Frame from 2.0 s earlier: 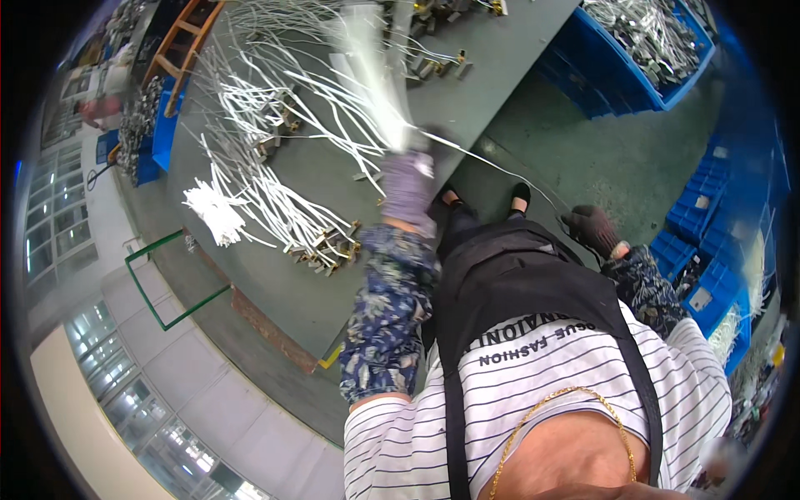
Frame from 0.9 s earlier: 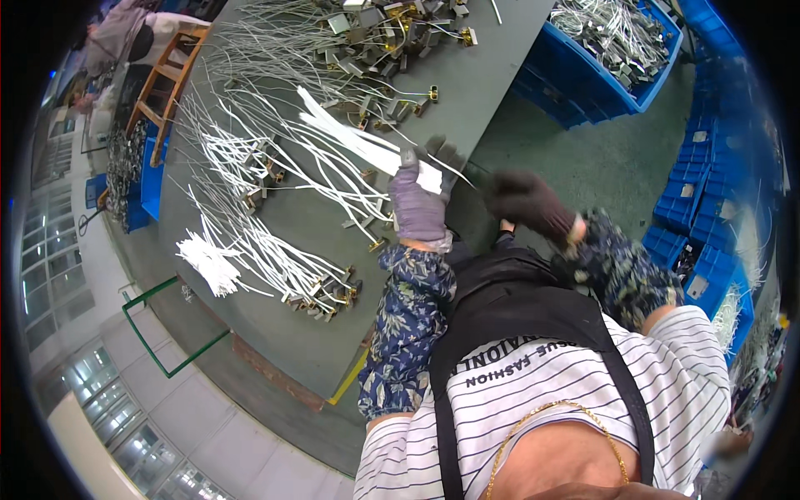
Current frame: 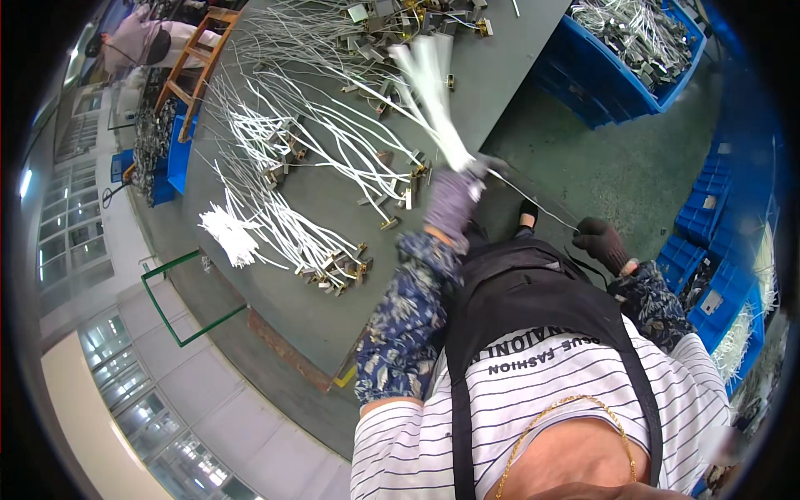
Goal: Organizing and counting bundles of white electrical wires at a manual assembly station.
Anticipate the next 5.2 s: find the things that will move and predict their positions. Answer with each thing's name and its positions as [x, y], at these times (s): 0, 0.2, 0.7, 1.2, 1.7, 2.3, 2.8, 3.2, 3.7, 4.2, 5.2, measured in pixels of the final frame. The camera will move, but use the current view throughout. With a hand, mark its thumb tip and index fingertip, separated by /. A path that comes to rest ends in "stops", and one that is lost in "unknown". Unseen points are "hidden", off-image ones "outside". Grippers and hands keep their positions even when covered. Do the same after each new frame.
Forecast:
handful of white sleeving tubes: [438, 106] [312, 141] [325, 144] [341, 146] [382, 128] [358, 141] [308, 149] [422, 110] [266, 123] [298, 138] [294, 151]
thin wire with metal terminal: [472, 164] [452, 173] [372, 157] [405, 156] [402, 157] [374, 169] hidden hidden hidden hidden hidden
thin wire with metal terminal: hidden hidden hidden hidden hidden hidden hidden [459, 146] [484, 173] [466, 179] [441, 177]
left hand: [466, 158]/[471, 163] [393, 146]/[406, 153] [348, 142]/[363, 142] [380, 143]/[396, 147] [441, 160]/[441, 175] [405, 165]/[410, 175] [352, 161]/[368, 161] [451, 137]/[468, 143] [327, 107]/[339, 104] [351, 131]/[370, 131] [367, 158]/[381, 152]
right hand: [581, 242]/[582, 240] [563, 228]/[565, 223] [453, 163]/[445, 149] [482, 200]/[479, 190] [472, 183]/[476, 186] [437, 191]/[420, 164] [461, 100]/[464, 97] [543, 231]/[548, 225] [601, 247]/[603, 252] [592, 243]/[593, 245] [555, 222]/[557, 223]

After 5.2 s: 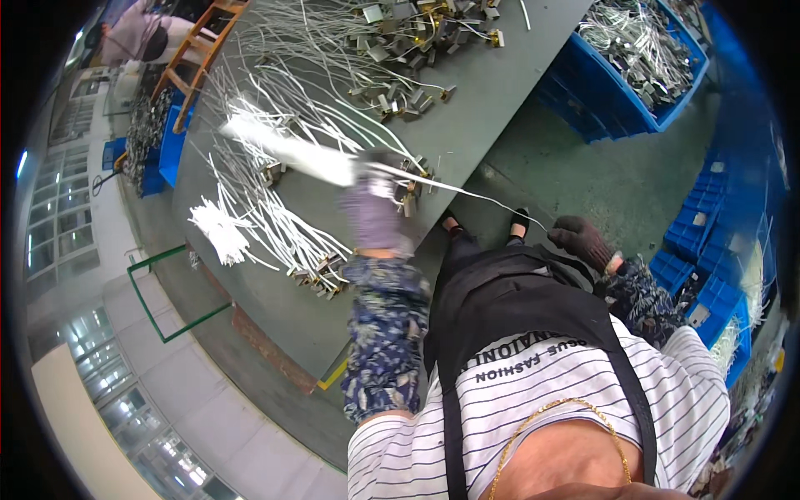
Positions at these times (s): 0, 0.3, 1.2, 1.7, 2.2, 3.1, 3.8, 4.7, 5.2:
handful of white sleeving tubes: [298, 151] [330, 138] [393, 89] [295, 101] [368, 105] [299, 128] [359, 119] [303, 140] [316, 112]
thin wire with metal terminal: hidden hidden [490, 174] [489, 186] [469, 167] hidden hidden hidden hidden
thin wire with metal terminal: hidden hidden hidden hidden hidden hidden [499, 192] [452, 183] hidden
left hand: [373, 163]/[386, 158] [371, 171]/[373, 167] [442, 108]/[451, 111] [344, 93]/[355, 92] [434, 156]/[429, 158] [337, 160]/[352, 158] [407, 126]/[416, 132] [378, 145]/[393, 144] [352, 150]/[358, 165]
right hand: [552, 235]/[553, 236] [421, 202]/[413, 180] [496, 218]/[501, 204] [591, 284]/[588, 283] [575, 248]/[574, 243] [420, 108]/[425, 96] [601, 282]/[604, 287] [552, 237]/[549, 230] [450, 117]/[460, 89]

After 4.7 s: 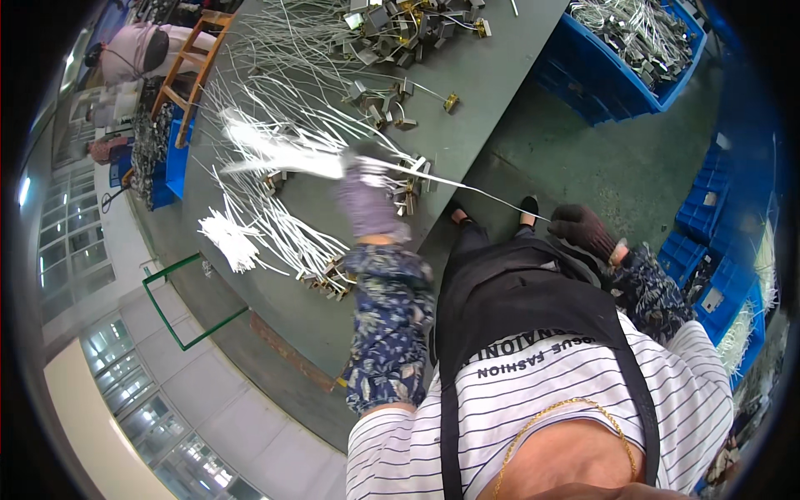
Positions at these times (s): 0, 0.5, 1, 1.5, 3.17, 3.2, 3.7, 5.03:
handful of white sleeving tubes: [290, 156] [301, 126] [334, 130] [252, 146] [328, 142] [329, 141] [360, 136] [268, 171]
thin wire with metal terminal: hidden hidden hidden hidden hidden hidden [403, 129] [464, 200]
left hand: [364, 152]/[380, 149] [341, 159]/[349, 172] [385, 132]/[399, 128] [297, 124]/[309, 115] [378, 159]/[396, 163] [380, 160]/[396, 164] [402, 149]/[419, 141] [310, 153]/[320, 149]
right hand: [552, 227]/[550, 219] [434, 114]/[442, 84] [587, 256]/[590, 256] [602, 260]/[602, 264] [393, 108]/[400, 91] [399, 106]/[403, 89] [498, 175]/[491, 171] [602, 259]/[604, 262]

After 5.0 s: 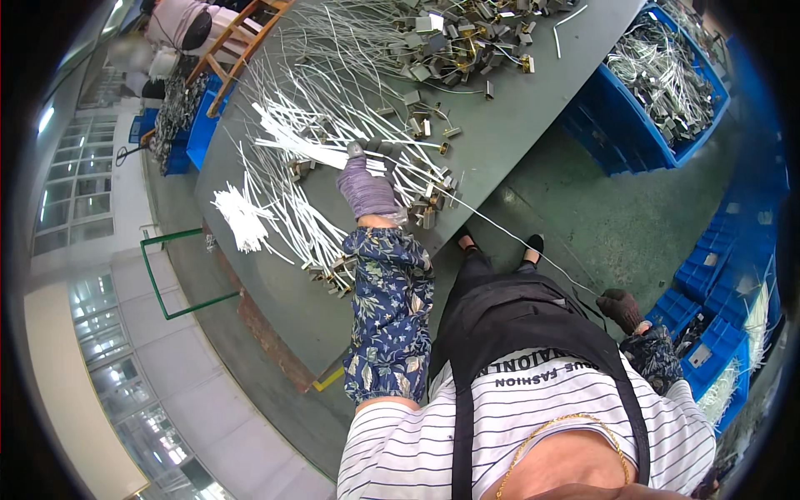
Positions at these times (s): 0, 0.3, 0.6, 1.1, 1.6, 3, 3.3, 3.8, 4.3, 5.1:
handful of white sleeving tubes: [309, 147] [468, 130] [317, 135] [324, 133] [401, 129] [364, 130] [326, 146] [365, 129] [292, 123] [336, 135]
thin wire with metal terminal: [485, 219] [489, 188] [454, 195] hidden hidden hidden hidden hidden hidden hidden
thin wire with metal terminal: hidden hidden hidden hidden hidden hidden hidden [483, 199] [488, 210] [467, 219]
left hand: [354, 141]/[363, 140] [482, 190]/[485, 190] [391, 152]/[405, 166] [361, 166]/[377, 167] [450, 154]/[459, 159] [389, 166]/[395, 179] [365, 170]/[378, 177] [411, 143]/[423, 144] [340, 122]/[350, 121] [377, 155]/[387, 155]
right hand: [601, 301]/[602, 306] [585, 283]/[586, 285] [559, 247]/[558, 247] [446, 125]/[458, 113] [594, 300]/[598, 304] [430, 186]/[428, 160] [420, 132]/[425, 120] [576, 298]/[577, 294] [596, 295]/[598, 301] [591, 294]/[594, 300]

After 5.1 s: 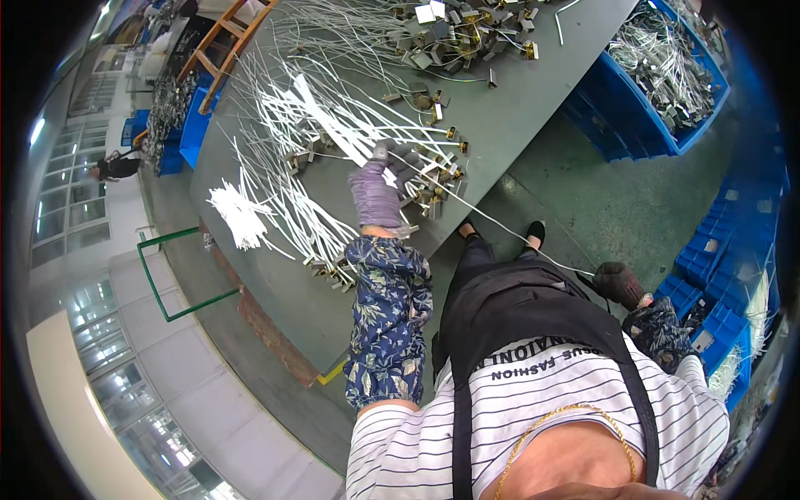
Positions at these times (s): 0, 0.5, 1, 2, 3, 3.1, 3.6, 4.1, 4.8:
handful of white sleeving tubes: [335, 126] [304, 149] [344, 136] [374, 135] [417, 124] [425, 132] [320, 133] [500, 134] [327, 148]
thin wire with metal terminal: hidden hidden hidden hidden [495, 150] [493, 149] [510, 209] [484, 164] hidden
left hand: [378, 145]/[388, 145] [349, 153]/[360, 144] [415, 186]/[414, 188] [410, 154]/[424, 156] [465, 158]/[471, 162] [471, 168]/[476, 168] [375, 126]/[383, 123] [511, 190]/[518, 188] [364, 169]/[371, 186]
right hand: [596, 280]/[600, 286] [604, 281]/[607, 286] [580, 256]/[581, 261] [449, 113]/[456, 105] [585, 258]/[582, 259] [584, 254]/[582, 256] [619, 308]/[621, 307] [592, 273]/[591, 265] [388, 140]/[399, 114]

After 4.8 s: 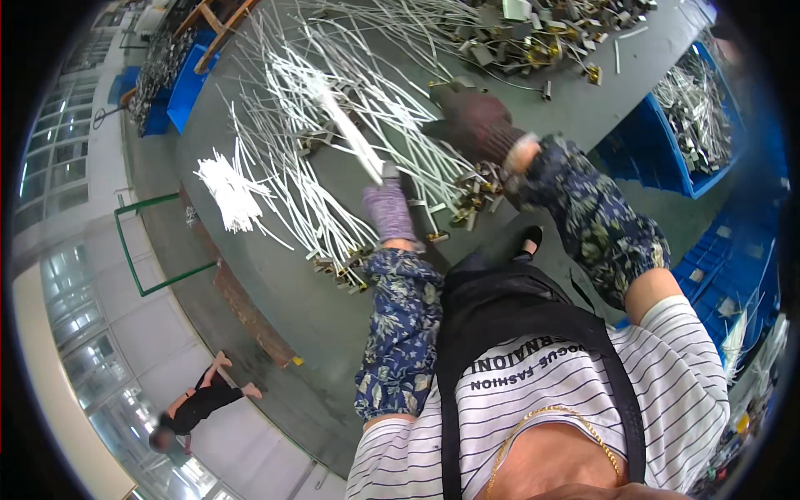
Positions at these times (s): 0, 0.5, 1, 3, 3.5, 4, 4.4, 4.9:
handful of white sleeving tubes: [350, 131] [403, 94] [363, 107] hidden hidden hidden hidden hidden
bundle of sleeved wires with brass terminals: [402, 131] [428, 120] [430, 117] [371, 157] [281, 168] [228, 166] [237, 148] [232, 139]
left hand: [391, 161]/[394, 181] [435, 134]/[434, 147] [375, 165]/[379, 164] [227, 66]/[229, 55] [215, 43]/[240, 47] [184, 179]/[229, 123] [233, 164]/[278, 114] [243, 162]/[288, 116]
right hand: [430, 136]/[444, 108] [417, 120]/[402, 117] [467, 139]/[459, 140] unknown

